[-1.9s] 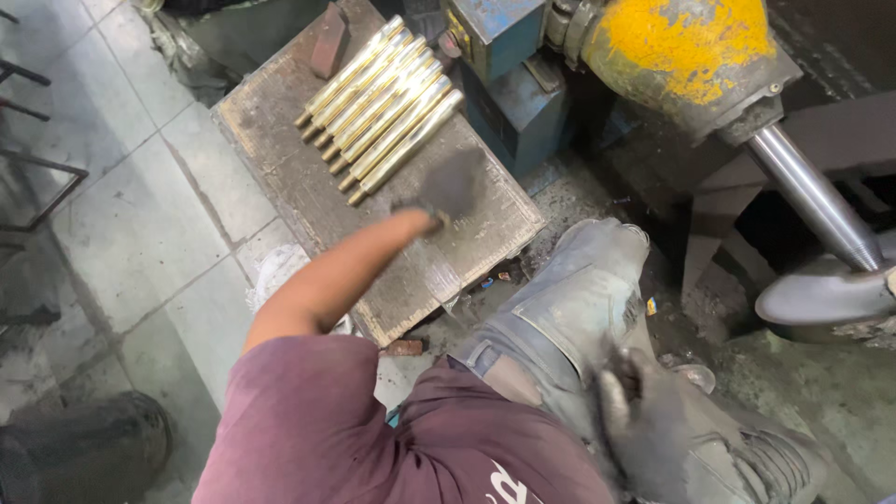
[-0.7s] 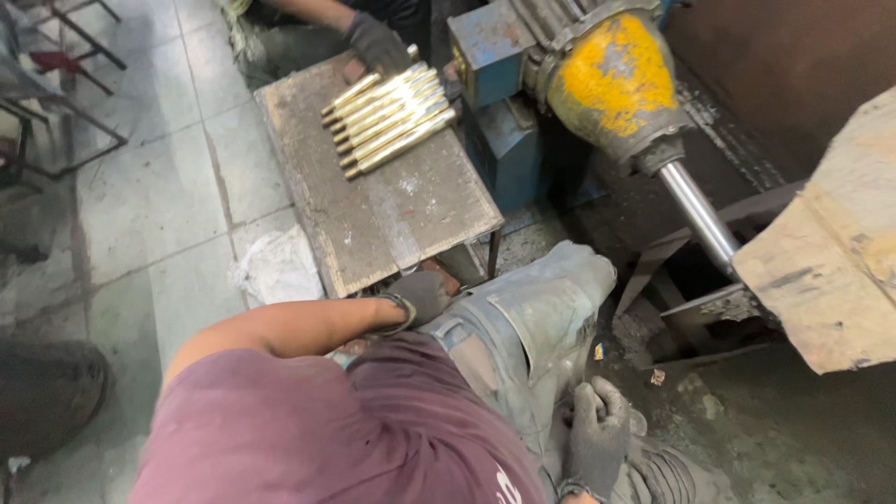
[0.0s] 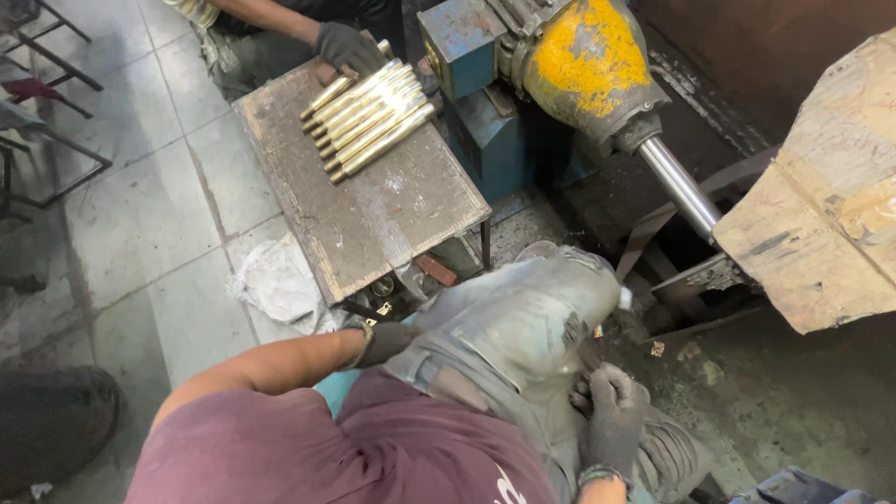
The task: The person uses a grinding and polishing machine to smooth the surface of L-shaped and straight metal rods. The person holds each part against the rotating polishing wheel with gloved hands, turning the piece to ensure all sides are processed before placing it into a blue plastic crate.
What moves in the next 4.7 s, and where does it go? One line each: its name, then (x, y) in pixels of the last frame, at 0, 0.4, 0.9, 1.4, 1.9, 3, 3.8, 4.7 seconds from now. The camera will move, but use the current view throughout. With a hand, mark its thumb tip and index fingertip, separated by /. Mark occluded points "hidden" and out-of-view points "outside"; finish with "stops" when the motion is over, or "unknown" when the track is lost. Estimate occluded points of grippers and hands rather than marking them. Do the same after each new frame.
L-shaped brass rod: hidden hidden hidden outside outside outside (676, 411) (646, 358)
left hand: (413, 347)/(405, 348) (374, 357)/(361, 365) (494, 264)/(507, 267) (587, 315)/(600, 328) (618, 317)/(622, 330) (617, 322)/(616, 333) (658, 370)/(681, 348) (712, 376)/(719, 350)
right hand: (594, 371)/(589, 372) (608, 378)/(612, 369) (585, 367)/(608, 355) outside outside outside (644, 409)/(672, 411) (662, 391)/(681, 385)

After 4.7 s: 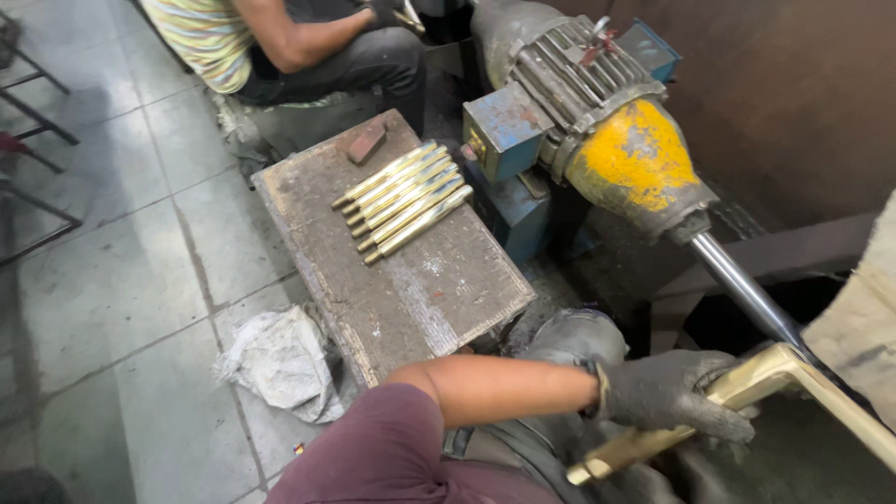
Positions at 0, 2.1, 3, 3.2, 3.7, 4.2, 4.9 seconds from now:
L-shaped brass rod: (686, 417) (645, 395) (641, 364) (654, 369) (677, 400) (689, 422) outside
left hand: (752, 437)/(751, 409) (689, 378)/(683, 383) (675, 337)/(671, 346) (679, 343)/(678, 350) (706, 381)/(706, 385) (723, 402)/(721, 406) outside
right hand: (690, 449)/(709, 443) (744, 422)/(741, 408) (712, 383)/(696, 375) (723, 393)/(717, 394) (750, 428)/(742, 427) (761, 450)/(756, 441) outside

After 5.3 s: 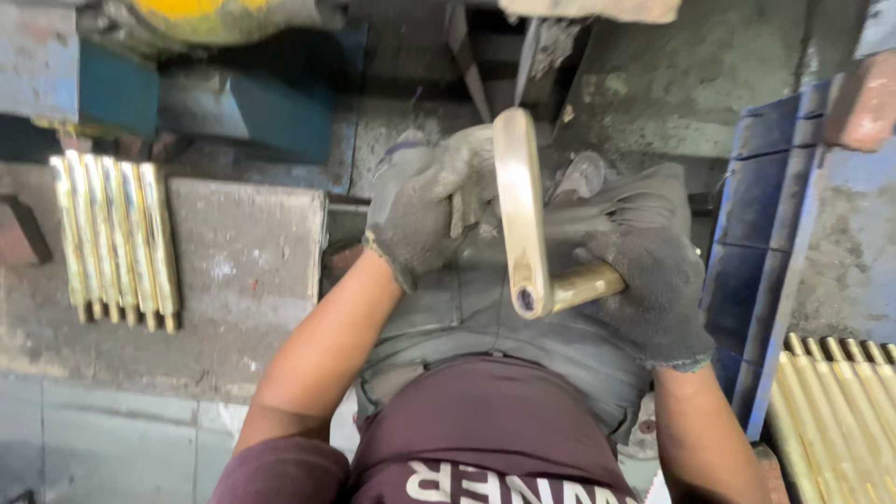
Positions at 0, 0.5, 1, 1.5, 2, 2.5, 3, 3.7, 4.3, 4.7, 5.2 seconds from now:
L-shaped brass rod: (602, 280) (650, 212) (639, 144) (636, 137) (615, 129) (592, 133) (574, 133) (629, 174) (619, 158) (610, 145) (613, 297)
left hand: (476, 150)/(517, 141) (499, 181)/(523, 182) (522, 123)/(533, 141) (520, 129)/(533, 136) (505, 127)/(517, 133) (487, 127)/(503, 135) (476, 129)/(485, 135) (516, 123)/(529, 124) (507, 119)/(524, 118) (507, 118)/(517, 130) (530, 175)/(550, 149)
right hand: (590, 271)/(590, 246) (627, 178)/(642, 185) (641, 125)/(637, 116) (640, 108)/(635, 116) (605, 120)/(610, 116) (583, 119)/(604, 83) (579, 123)/(601, 92) (593, 170)/(602, 160) (579, 144)/(592, 132) (574, 132)/(587, 129) (572, 304)/(574, 265)

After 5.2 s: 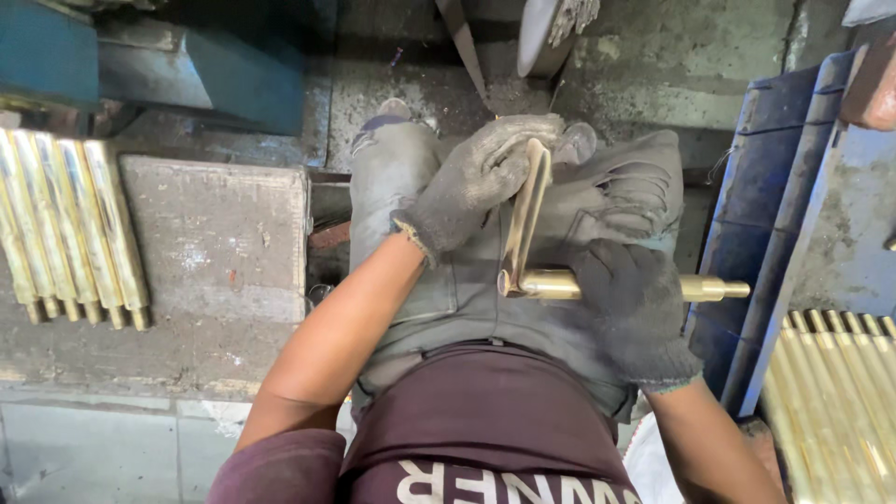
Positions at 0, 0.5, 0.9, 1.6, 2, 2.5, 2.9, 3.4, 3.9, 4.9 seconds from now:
L-shaped brass rod: (616, 286) (619, 298) (572, 213) (597, 273) (610, 309) (678, 197) (573, 189) (490, 172) (521, 111) (569, 85)
reddish-brown polishing compound block: (874, 87) (874, 87) (874, 87) (874, 87) (874, 87) (874, 87) (874, 87) (874, 87) (890, 77) (531, 92)
left hand: (530, 156)/(551, 126) (530, 168)/(551, 137) (504, 98)/(519, 99) (509, 144)/(529, 121) (513, 155)/(531, 127) (412, 171)/(429, 166) (423, 158)/(432, 157) (350, 144)/(371, 153) (406, 110)/(415, 101) (476, 61)/(477, 86)
right hand: (571, 292)/(574, 252) (568, 307)/(581, 271) (559, 224)/(567, 203) (562, 278)/(564, 247) (581, 307)/(604, 275) (834, 176)/(777, 192) (705, 158)/(661, 155) (641, 198)/(646, 198) (814, 94)/outside (507, 112)/(533, 79)

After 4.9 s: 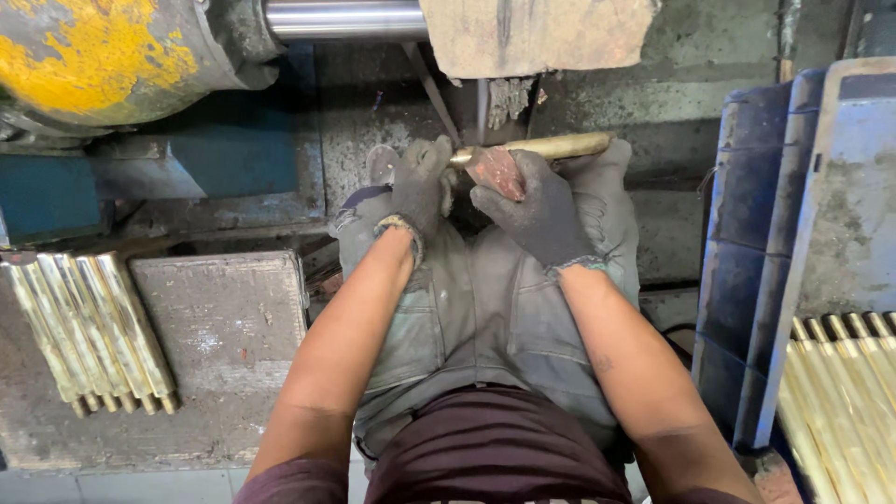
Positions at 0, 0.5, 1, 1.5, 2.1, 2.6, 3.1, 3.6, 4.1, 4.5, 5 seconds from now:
L-shaped brass rod: (539, 148) (535, 175) (514, 226) (510, 268) (584, 288) (593, 220) (599, 181) (599, 175) (597, 171) (591, 186) (540, 177)
reddish-brown polishing compound block: (497, 174) (688, 157) (870, 82) (830, 114) stops
left hand: (443, 140)/(449, 159) (438, 162)/(442, 180) (385, 228)/(396, 227) (335, 274)/(354, 268) (420, 226)/(456, 233) (459, 157)/(481, 177) (474, 131)/(486, 154) (473, 130)/(485, 152) (467, 128)/(479, 152) (465, 135)/(478, 158) (413, 149)/(430, 168)
right hand: (476, 196)/(498, 157) (656, 151)/(735, 122) (818, 84)/outside (591, 279)/(638, 213) (660, 282)/(666, 285) (670, 228)/(687, 222) (676, 194)/(687, 174) (668, 214)/(666, 211) (663, 208)/(671, 198) (667, 189)/(680, 173) (608, 167)/(617, 165)

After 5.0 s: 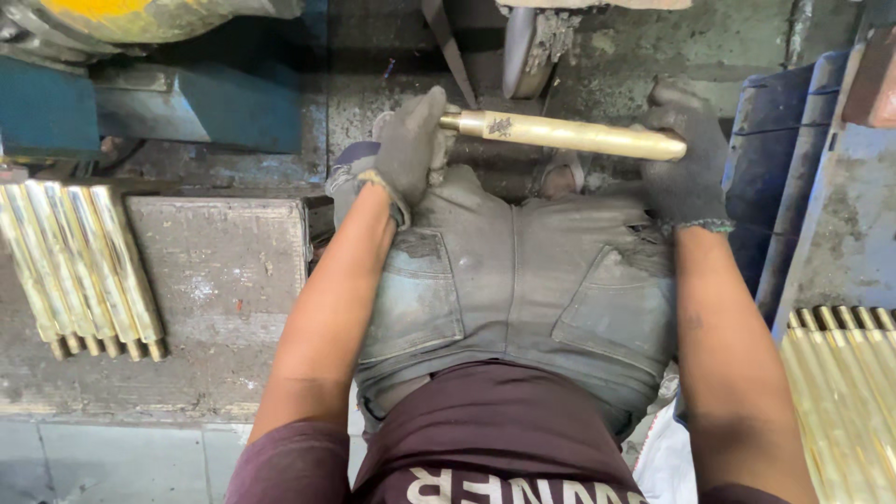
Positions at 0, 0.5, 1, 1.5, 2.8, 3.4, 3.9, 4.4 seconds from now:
L-shaped brass rod: (567, 134) (575, 122) (504, 118) (555, 119) (559, 116) (523, 116) (551, 117) (493, 126)
left hand: (439, 91)/(454, 115) (458, 84)/(463, 108) (388, 89)/(395, 107) (442, 85)/(450, 106) (444, 78)/(453, 99) (410, 79)/(420, 100) (440, 80)/(449, 103) (367, 92)/(380, 101)
right hand: (637, 131)/(647, 128) (641, 116)/(657, 105) (573, 111)/(587, 98) (632, 112)/(632, 111) (612, 133)/(628, 125) (584, 138)/(604, 117) (603, 142)/(622, 130) (555, 136)/(576, 119)

